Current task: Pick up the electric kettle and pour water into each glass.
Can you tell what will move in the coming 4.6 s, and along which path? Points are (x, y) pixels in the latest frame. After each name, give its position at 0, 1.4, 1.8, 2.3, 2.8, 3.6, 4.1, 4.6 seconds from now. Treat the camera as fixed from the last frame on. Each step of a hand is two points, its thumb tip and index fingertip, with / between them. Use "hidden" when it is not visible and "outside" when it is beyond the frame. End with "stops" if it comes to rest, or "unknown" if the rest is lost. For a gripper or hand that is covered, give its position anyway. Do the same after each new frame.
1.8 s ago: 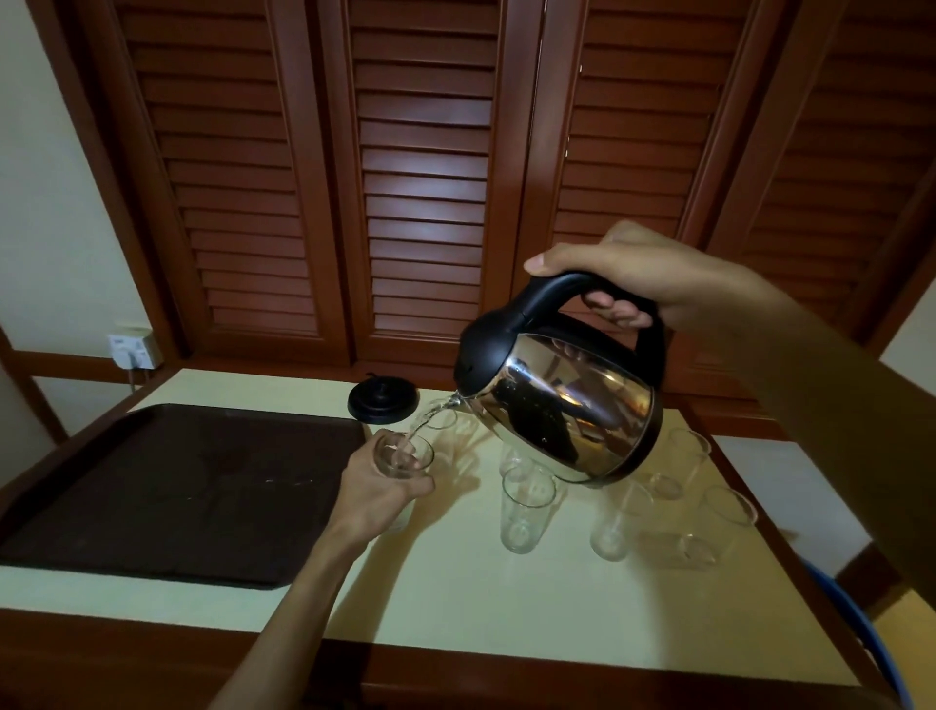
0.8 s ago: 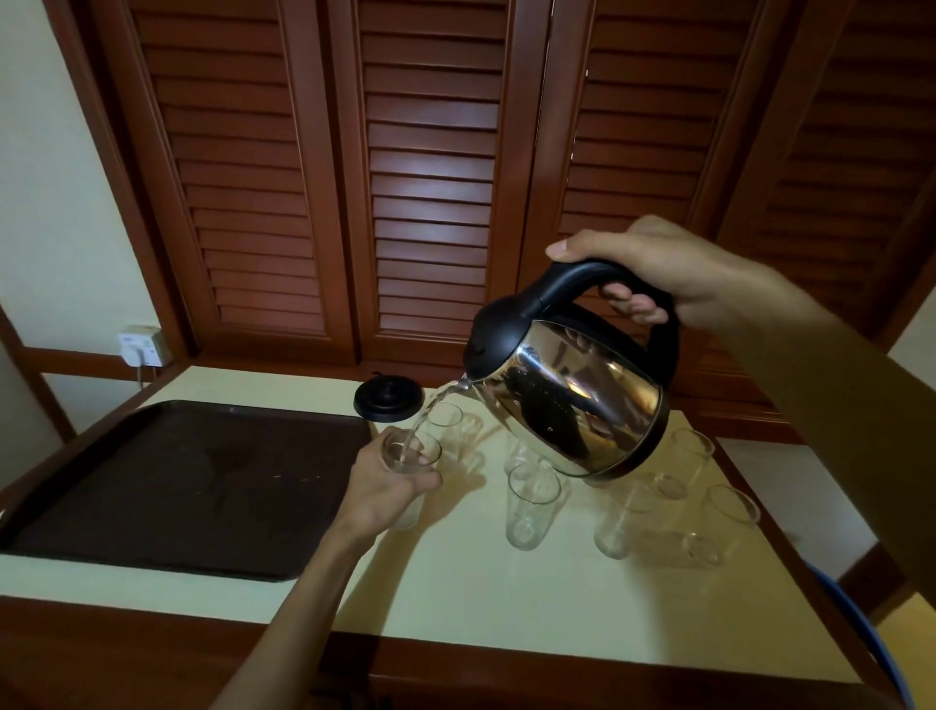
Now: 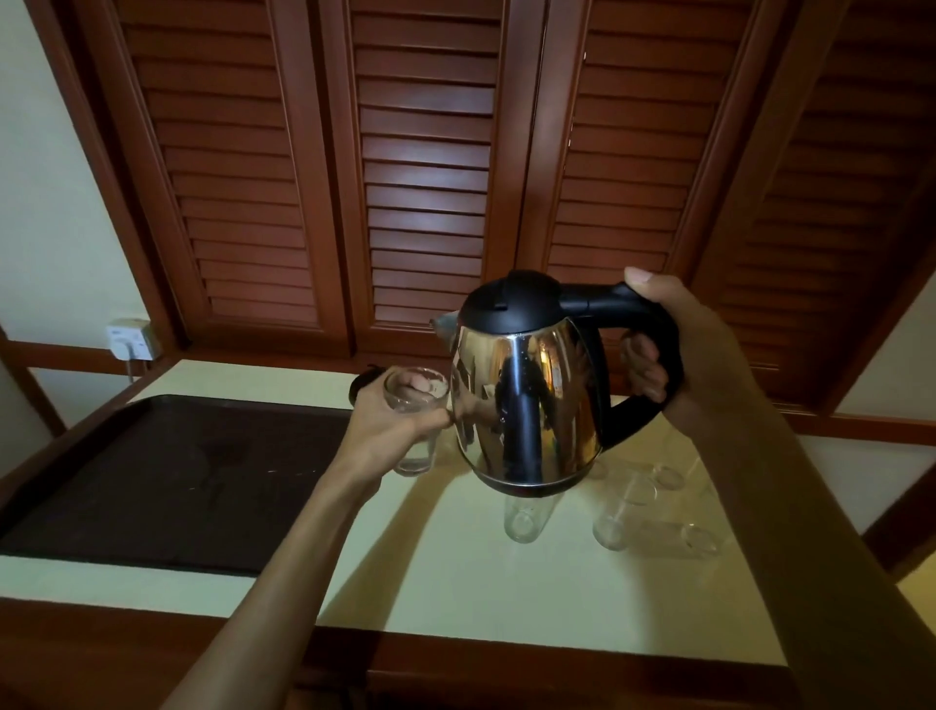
steel electric kettle with black handle: (526, 389) (523, 392) (606, 378) (677, 394) (723, 408) (731, 410) (765, 396) (754, 402)
wide clear drinking glass: (417, 420) (415, 489) stops
clear drinking glass with greenish rim: (528, 515) (528, 515) (528, 515) (540, 489) (548, 457) (539, 485) (532, 497) (553, 477)
left hand: (464, 414)/(430, 396) (459, 488)/(404, 426) (559, 494)/(516, 431) (565, 495)/(531, 478) (566, 464)/(538, 440) (558, 495)/(535, 469) (553, 512)/(529, 489) (579, 487)/(548, 459)
right hand: (623, 275)/(630, 343) (624, 287)/(622, 343) (697, 268)/(702, 319) (744, 272)/(732, 303) (709, 292)/(756, 343) (712, 296)/(711, 336) (737, 266)/(775, 314) (736, 276)/(742, 320)

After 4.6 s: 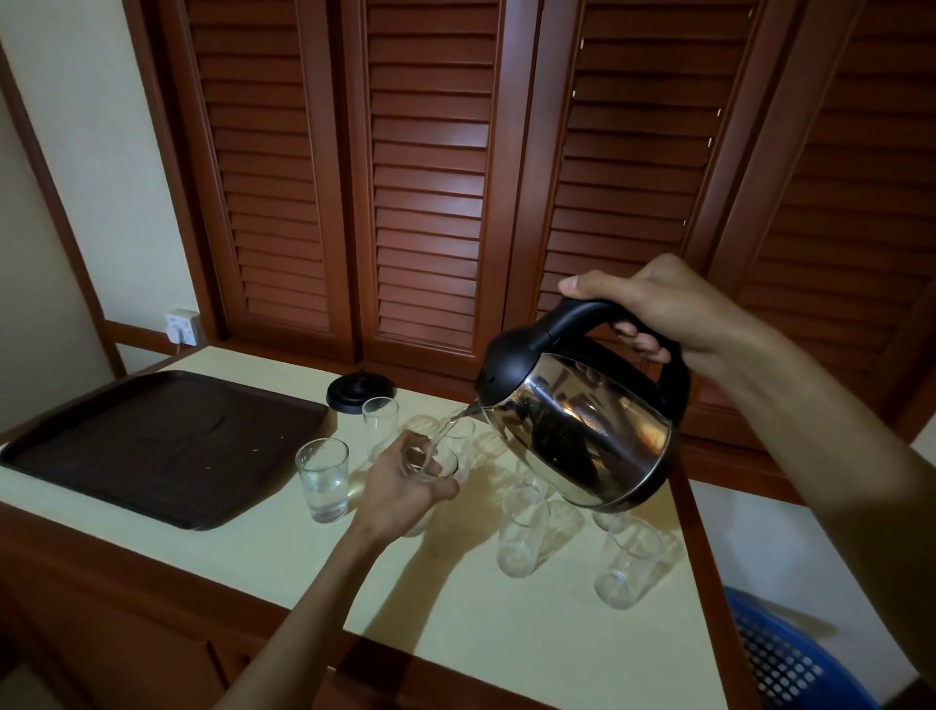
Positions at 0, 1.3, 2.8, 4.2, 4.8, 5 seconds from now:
steel electric kettle with black handle: (579, 414) (569, 426) (675, 477) (726, 475) (739, 471) (729, 477)
clear drinking glass with greenish rim: (424, 476) (430, 497) stops
slim clear drinking glass: (522, 534) (522, 534) (524, 515) (505, 522) (510, 522) (516, 513)
left hand: (454, 492)/(436, 461) (452, 506)/(439, 476) (552, 536)/(527, 509) (535, 553)/(517, 526) (537, 551)/(523, 528) (538, 541)/(532, 519)
right hand: (556, 281)/(581, 330) (640, 325)/(630, 360) (723, 347)/(758, 412) (703, 324)/(777, 379) (717, 310)/(800, 379) (714, 319)/(793, 389)

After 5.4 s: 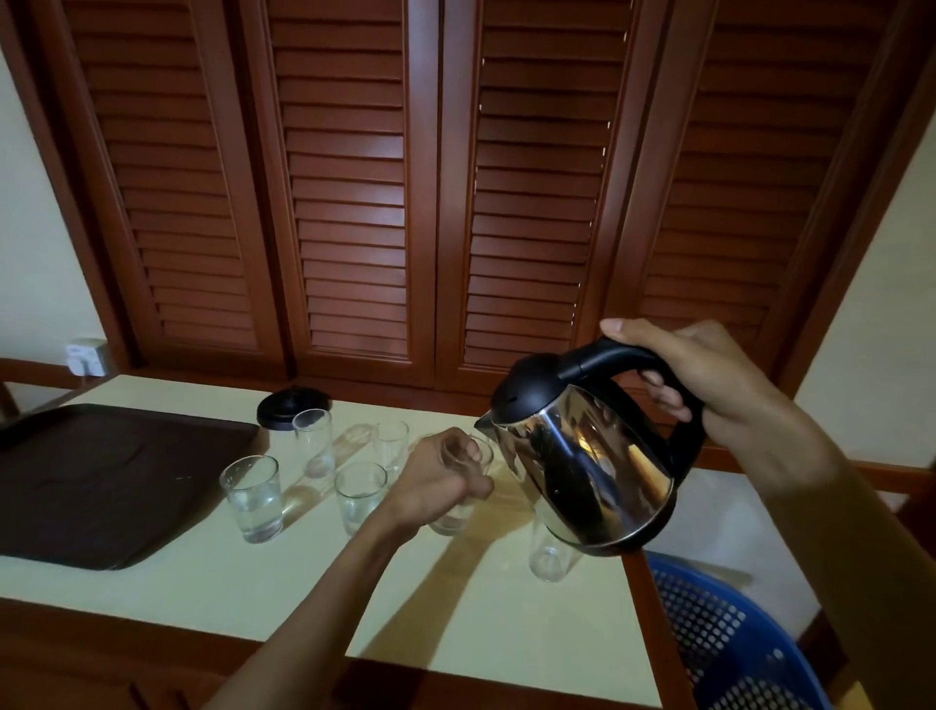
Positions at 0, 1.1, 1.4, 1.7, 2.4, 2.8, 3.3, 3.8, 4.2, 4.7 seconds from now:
steel electric kettle with black handle: (582, 455) (566, 470) (545, 467) (562, 460) (706, 489) (758, 518) (784, 498) (814, 459) (827, 465) (798, 504)
slim clear drinking glass: (461, 486) (446, 515) stops
slim clear drinking glass: (554, 549) (554, 549) (560, 541) (565, 535) (573, 524) (605, 542) (613, 552) (589, 547) (577, 555) (594, 560)
left hand: (484, 493)/(477, 467) (467, 530)/(457, 507) (482, 529)/(458, 486) (486, 515)/(452, 452) (586, 547)/(561, 509) (601, 574)/(583, 542) (606, 579)/(594, 549) (590, 578)/(571, 549) (580, 591)/(563, 562) (604, 582)/(597, 547)
right hand: (603, 322)/(648, 377) (635, 353)/(667, 424) (627, 359)/(641, 412) (658, 353)/(667, 406) (749, 375)/(799, 437) (724, 403)/(786, 446) (725, 387)/(786, 418) (755, 337)/(809, 367) (769, 340)/(817, 370) (747, 380)/(806, 420)

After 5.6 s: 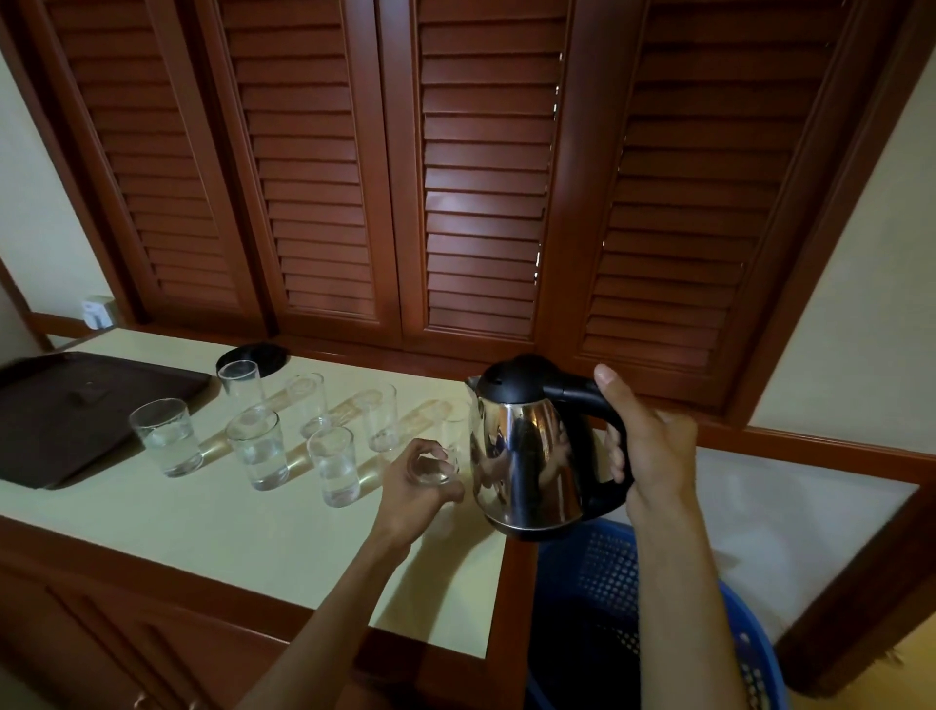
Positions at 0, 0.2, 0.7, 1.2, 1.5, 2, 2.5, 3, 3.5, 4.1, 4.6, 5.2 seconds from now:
steel electric kettle with black handle: (529, 451) (531, 448) (533, 438) (525, 413) (511, 403) (508, 372) (495, 346) (513, 327) (517, 320) (516, 345) (514, 379) (517, 394)
slim clear drinking glass: (455, 430) (455, 430) (455, 430) (452, 424) (446, 406) (435, 402) (430, 407) (428, 412) (430, 421) (437, 400) (438, 372) (443, 420)
left hand: (457, 498)/(444, 468) (459, 495)/(448, 467) (422, 420)/(423, 415) (469, 442)/(464, 404) (458, 424)/(459, 409) (454, 421)/(453, 404) (445, 429)/(444, 408) (442, 426)/(445, 414) (446, 434)/(447, 420) (454, 410)/(453, 396) (456, 377)/(457, 357) (460, 434)/(460, 416)
right hand: (597, 371)/(607, 427) (595, 375)/(600, 425) (593, 376)/(601, 429) (582, 353)/(588, 401) (549, 328)/(569, 376) (483, 288)/(535, 324) (456, 269)/(514, 281) (467, 241)/(519, 261) (472, 233)/(524, 246) (480, 251)/(535, 285) (584, 304)/(585, 354) (589, 339)/(591, 385)

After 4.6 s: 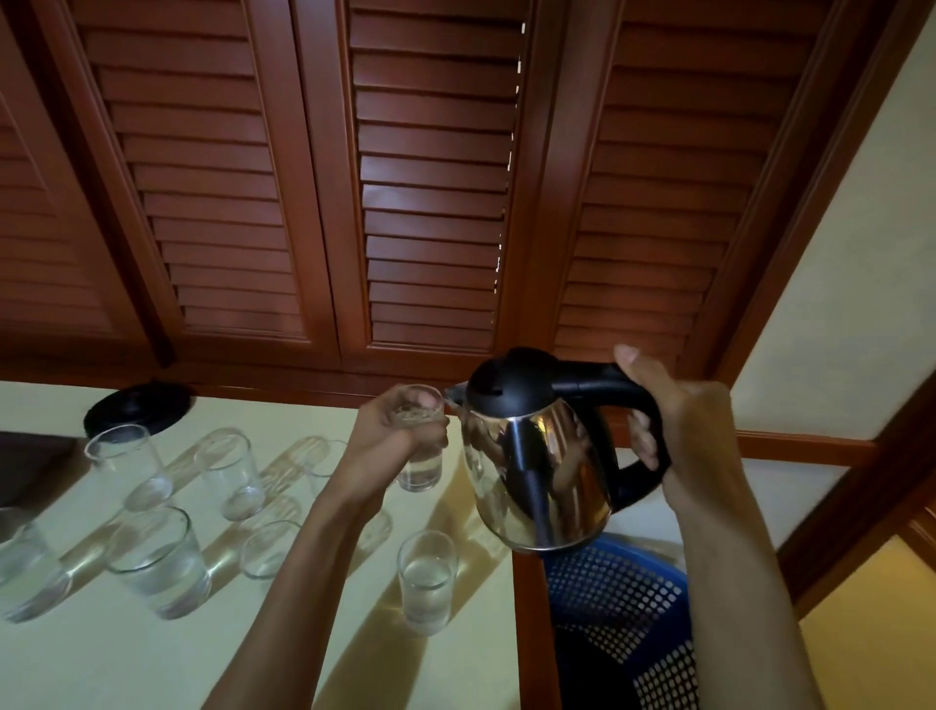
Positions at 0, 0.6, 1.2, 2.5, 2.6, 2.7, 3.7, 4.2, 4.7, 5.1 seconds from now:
steel electric kettle with black handle: (535, 455) (537, 473) (527, 482) (524, 476) (528, 467) (530, 456) (498, 382) (504, 348) (519, 329) (517, 332)
slim clear drinking glass: (418, 438) (421, 486) (428, 495) (425, 502) stops
slim clear drinking glass: (326, 468) (326, 468) (326, 468) (355, 437) (358, 412) (363, 404) (379, 434) (373, 438) (379, 448) (378, 449)
left hand: (442, 443)/(439, 411) (443, 499)/(439, 475) (450, 519)/(446, 484) (385, 441)/(330, 403) (386, 405)/(348, 393) (378, 393)/(364, 387) (416, 455)/(393, 423) (406, 458)/(385, 427) (409, 468)/(390, 437) (408, 471)/(389, 440)
right hand: (621, 354)/(628, 421) (634, 403)/(633, 457) (616, 406)/(624, 468) (612, 397)/(627, 466) (621, 389)/(632, 459) (628, 378)/(636, 450) (423, 250)/(498, 280) (409, 223)/(500, 229) (412, 197)/(500, 200) (409, 196)/(500, 203)

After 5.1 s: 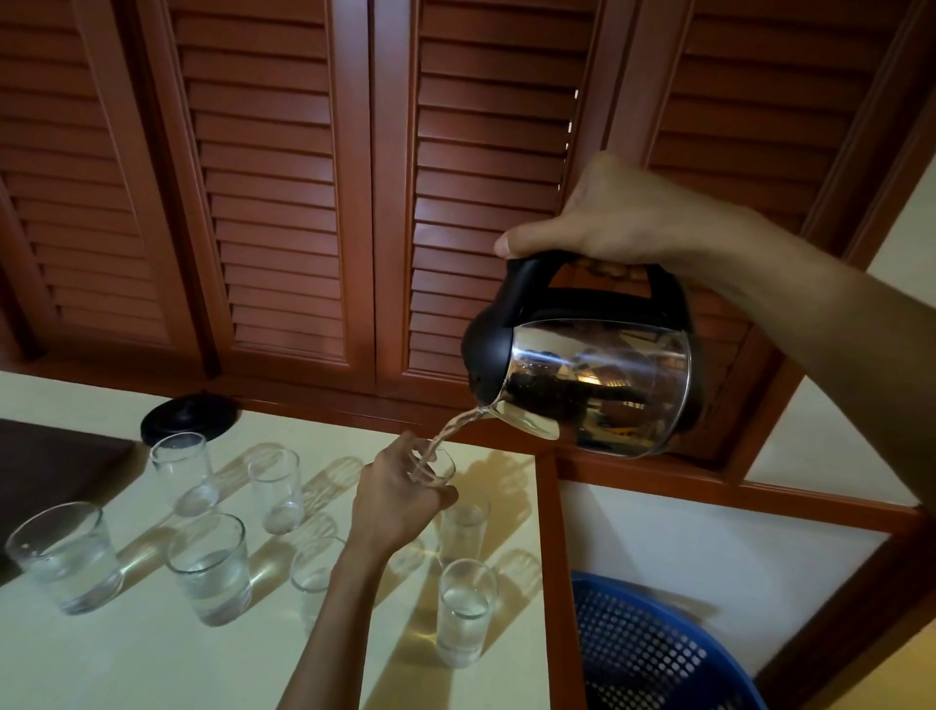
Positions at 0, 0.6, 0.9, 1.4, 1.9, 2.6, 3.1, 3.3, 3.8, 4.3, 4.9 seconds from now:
steel electric kettle with black handle: (582, 375) (554, 407) (542, 415) (536, 460) (501, 474) (472, 481) (388, 476) (326, 451) (231, 428) (266, 399) (251, 422)
slim clear drinking glass: (427, 474) (425, 461) (411, 457) (368, 438) (364, 488) (361, 514) stops
slim clear drinking glass: (276, 490) (276, 490) (276, 490) (276, 490) (276, 490) (276, 490) (276, 490) (276, 490) (247, 485) (215, 417) (196, 440)
left hand: (453, 498)/(437, 467) (450, 483)/(441, 448) (439, 466)/(431, 434) (400, 450)/(392, 416) (383, 507)/(373, 471) (387, 496)/(363, 443) (298, 462)/(277, 423) (280, 477)/(279, 423) (277, 512)/(286, 473) (282, 429)/(271, 402) (250, 475)/(254, 436)
right hand: (493, 248)/(574, 259) (489, 285)/(571, 302) (536, 272)/(586, 328) (660, 351)/(638, 413) (611, 377)/(616, 452) (569, 378)/(577, 445) (492, 372)/(495, 435) (430, 354)/(434, 414) (307, 346)/(362, 412) (328, 302)/(374, 343) (257, 295)/(277, 338)

